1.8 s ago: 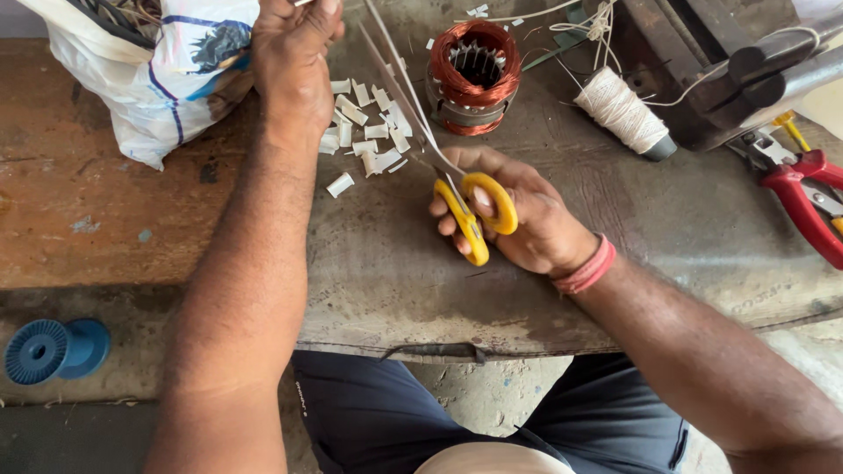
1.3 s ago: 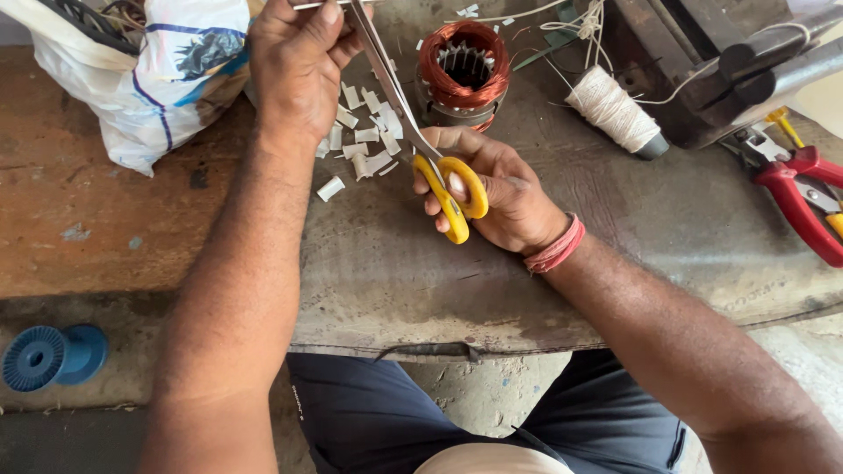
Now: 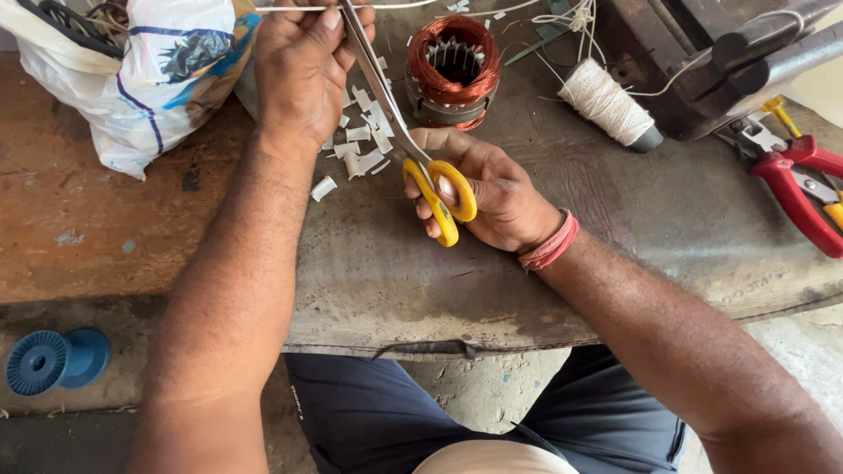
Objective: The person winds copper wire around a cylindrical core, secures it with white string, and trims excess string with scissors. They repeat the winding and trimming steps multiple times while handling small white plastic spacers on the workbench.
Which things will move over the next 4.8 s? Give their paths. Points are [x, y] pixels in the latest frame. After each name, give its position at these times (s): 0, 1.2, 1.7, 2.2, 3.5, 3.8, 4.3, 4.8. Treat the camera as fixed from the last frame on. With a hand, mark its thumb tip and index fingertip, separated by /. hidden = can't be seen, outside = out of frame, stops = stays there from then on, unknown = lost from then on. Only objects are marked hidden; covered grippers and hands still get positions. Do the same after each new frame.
yellow-handled scissors: [414, 151] [433, 143] [427, 144] [420, 151] [409, 186] [412, 178] [426, 141] [432, 139]
short white sleeve piece: [296, 9] outside [320, 37] [353, 64] stops
long white sleeve tube: [389, 7] [359, 1] [378, 4] [397, 7] stops
long curved white sleeve tube: hidden hidden hidden hidden hidden outside outside [332, 2]
left hand: [330, 10]/[333, 2] [279, 3]/outside [317, 64]/[316, 54] [346, 27]/outside [328, 44]/[317, 36] [334, 42]/[322, 39] [296, 19]/[289, 26] outside
right hand: [441, 186]/[405, 141] [467, 161]/[425, 137] [449, 176]/[425, 136] [446, 189]/[419, 142] [465, 223]/[400, 170] [464, 213]/[404, 162] [471, 166]/[420, 128] [456, 177]/[429, 123]

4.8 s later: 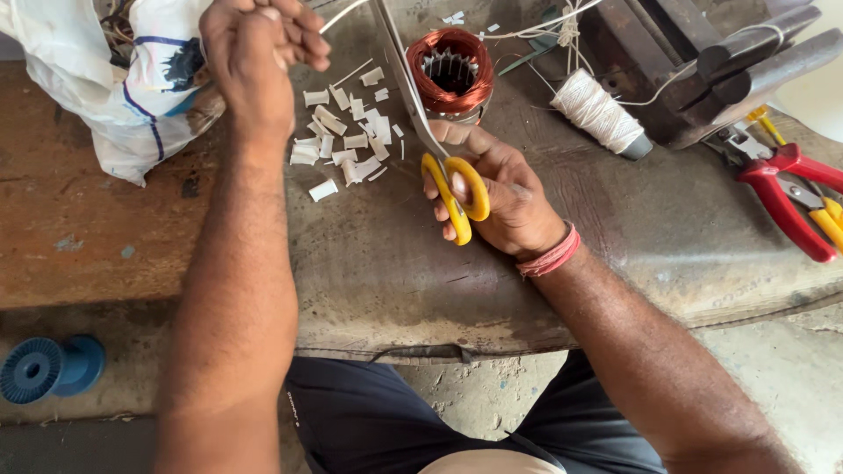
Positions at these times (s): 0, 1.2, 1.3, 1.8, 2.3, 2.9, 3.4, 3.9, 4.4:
yellow-handled scissors: [432, 145] [421, 155] [422, 155] [422, 154] [424, 158] [653, 121] [655, 132] stops
short white sleeve piece: hidden hidden hidden hidden [294, 14] [450, 43] [533, 102] [597, 145] [596, 165]
long curved white sleeve tube: [340, 16] [304, 15] [305, 16] [315, 18] [300, 28] [277, 43] stops
left hand: [288, 9]/[304, 12] [343, 14]/[350, 2] [344, 15]/[353, 3] [342, 17]/[354, 6] [334, 17]/[344, 10] [416, 61]/[418, 58] [490, 111]/[503, 92] [474, 113]/[500, 85] [459, 125]/[461, 118]
right hand: [455, 181]/[430, 130] [444, 196]/[420, 141] [443, 197]/[419, 141] [446, 192]/[419, 141] [448, 196]/[422, 143] [646, 161]/[665, 144] [574, 201]/[571, 190] [574, 140]/[567, 139] [575, 157]/[569, 154]

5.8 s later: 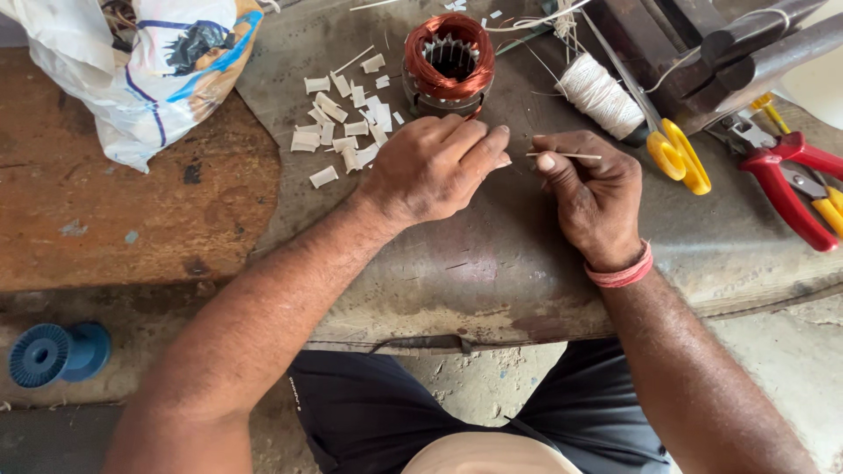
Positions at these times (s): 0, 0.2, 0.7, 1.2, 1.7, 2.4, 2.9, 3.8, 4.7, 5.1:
short white sleeve piece: [564, 155] [573, 145] [548, 143] [544, 143] [542, 143] [539, 145] [550, 140] stops
left hand: [504, 167]/[494, 136] [493, 156]/[478, 129] [477, 147]/[454, 148] [459, 149]/[454, 147] [460, 151]/[455, 145] [479, 155]/[487, 133] [486, 153]/[474, 146] [489, 157]/[478, 155] [492, 156]/[480, 152] [489, 159]/[477, 161]
right hand: [543, 157]/[540, 146] [550, 146]/[547, 138] [521, 151]/[533, 140] [519, 147]/[532, 136] [517, 149]/[529, 138] [514, 153]/[521, 143] [527, 146]/[537, 133] [534, 145]/[545, 126] stops

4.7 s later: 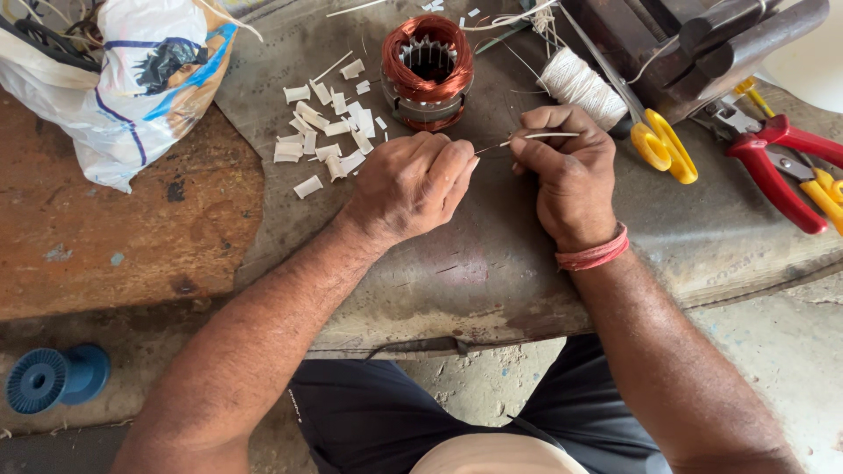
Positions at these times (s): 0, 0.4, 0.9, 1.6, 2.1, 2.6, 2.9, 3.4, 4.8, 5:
short white sleeve piece: [540, 136] [537, 137] [532, 139] [521, 151] [515, 145] [504, 149] [500, 153] [484, 147] [443, 148] [414, 133]
thin copper lead wire: [486, 150] [485, 153] [484, 154] hidden hidden hidden hidden hidden [458, 183] [434, 178]
left hand: [474, 158]/[462, 154] [472, 160]/[459, 163] [472, 161]/[460, 161] [481, 161]/[480, 136] [463, 152]/[459, 134] [453, 143]/[454, 125] [447, 140]/[447, 128] [439, 143]/[445, 125] [447, 172]/[445, 160] [423, 150]/[418, 141]
right hand: [518, 143]/[529, 123] [516, 144]/[529, 120] [513, 146]/[527, 124] [501, 157]/[509, 145] [497, 153]/[506, 151] [482, 155]/[494, 146] [482, 156]/[493, 146] [466, 150]/[478, 140] [460, 201]/[471, 197] [447, 202]/[455, 198]

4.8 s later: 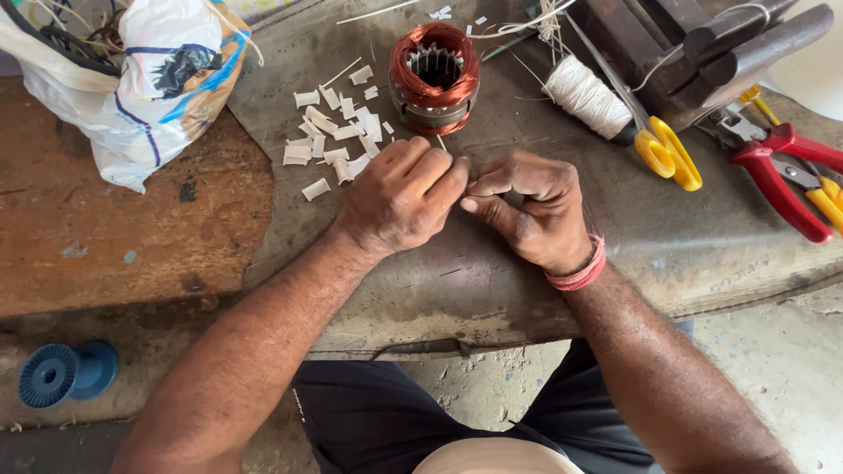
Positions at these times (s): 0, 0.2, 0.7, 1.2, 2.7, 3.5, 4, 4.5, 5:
short white sleeve piece: [342, 71] [342, 71] [342, 71] [342, 71] [500, 145] [598, 111] [601, 106] [595, 108] [592, 114]
short white sleeve piece: [447, 153] [420, 138] [417, 134] [451, 137] stops
thin copper lead wire: [464, 188] [441, 184] [414, 182] [491, 151] hidden [489, 174] stops
left hand: [454, 177]/[451, 165] [431, 155]/[426, 147] [415, 137]/[417, 118] [377, 114]/[380, 98] [485, 138]/[492, 135] [500, 97]/[485, 90] [507, 92]/[501, 66] [520, 76]/[489, 87] [520, 67]/[514, 38]
right hand: [465, 206]/[476, 201] [453, 206]/[460, 203] [426, 215]/[427, 214] [526, 167]/[535, 174] [516, 192]/[528, 160] [575, 123]/[590, 127] [577, 121]/[590, 125] [572, 122]/[585, 126] [572, 123]/[584, 128]

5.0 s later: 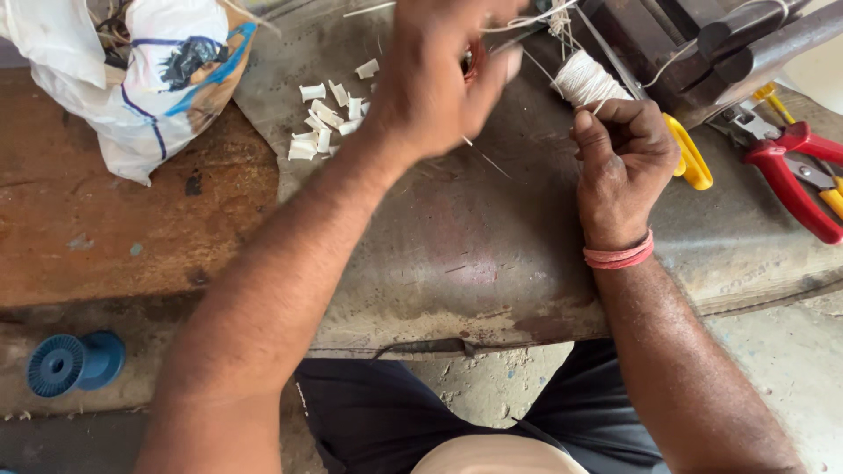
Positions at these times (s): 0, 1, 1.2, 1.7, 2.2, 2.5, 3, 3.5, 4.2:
short white sleeve piece: [602, 103] [606, 111] [609, 110] [605, 104] [600, 107] [608, 103] [604, 105] [605, 104] [587, 116]
left hand: [527, 53]/[521, 22] [523, 139]/[508, 133] [519, 139]/[499, 139] [520, 140]/[499, 141] [518, 140]/[499, 143] [518, 141]/[499, 143] [516, 141]/[498, 143] [517, 139]/[500, 144] [523, 142]/[506, 138]
right hand: [580, 113]/[592, 118] [584, 123]/[598, 102] [587, 122]/[602, 99] [585, 118]/[598, 95] [578, 119]/[592, 99] [584, 118]/[599, 96] [583, 120]/[597, 99] [582, 118]/[596, 100] [562, 128]/[576, 119]

